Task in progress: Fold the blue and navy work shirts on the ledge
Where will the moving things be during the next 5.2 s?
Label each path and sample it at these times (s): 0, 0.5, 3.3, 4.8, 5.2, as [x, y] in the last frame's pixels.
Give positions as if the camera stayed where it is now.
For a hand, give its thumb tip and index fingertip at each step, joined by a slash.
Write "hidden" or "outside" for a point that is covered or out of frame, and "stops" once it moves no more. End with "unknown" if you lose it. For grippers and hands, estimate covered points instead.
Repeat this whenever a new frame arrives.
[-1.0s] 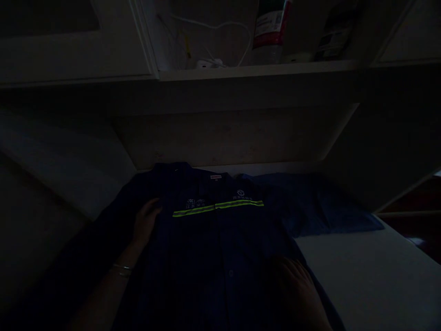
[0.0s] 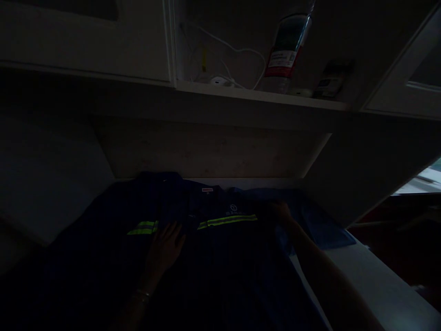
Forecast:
navy work shirt with thin reflective stripes and two logos: [227, 257] [221, 263] [217, 253] hidden [284, 226]
left hand: [184, 237]/[182, 226] [184, 237]/[183, 227] [165, 206]/[158, 210] unknown
right hand: [267, 198]/[268, 199] [237, 208]/[239, 201] [269, 198]/[267, 202] unknown

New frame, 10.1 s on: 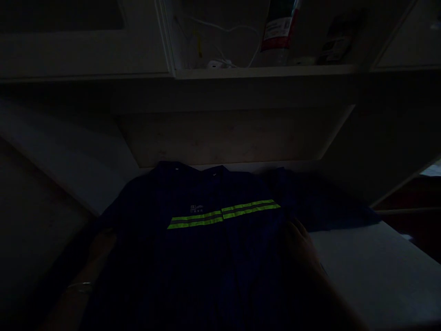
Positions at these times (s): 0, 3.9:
navy work shirt with wide reflective stripes: [214, 253] [249, 245]
left hand: [115, 233]/[114, 230] [202, 215]/[200, 207]
right hand: [287, 233]/[285, 224] [307, 188]/[310, 188]

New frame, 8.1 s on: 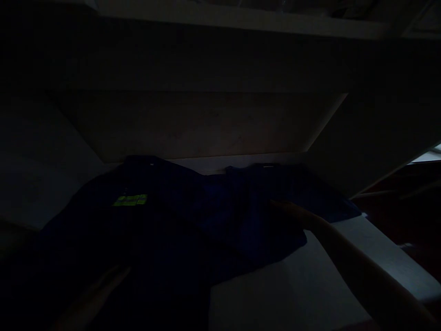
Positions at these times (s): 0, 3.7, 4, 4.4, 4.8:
navy work shirt with wide reflective stripes: [231, 230] [328, 202] stops
navy work shirt with wide reflective stripes: [110, 244] hidden [226, 244] [213, 245] [216, 240]
left hand: [123, 262]/[124, 263] [190, 264]/[191, 241] [179, 232]/[177, 221] [116, 219]/[115, 216] [156, 205]/[156, 197]

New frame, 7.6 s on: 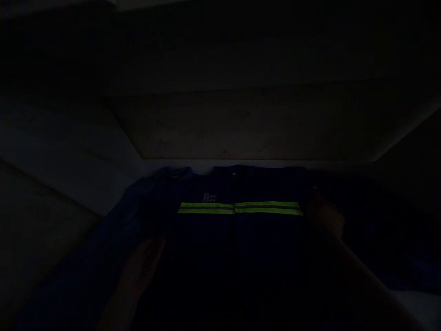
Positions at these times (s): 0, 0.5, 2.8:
left hand: [148, 247]/[151, 235] [148, 223]/[146, 227] [192, 224]/[193, 214]

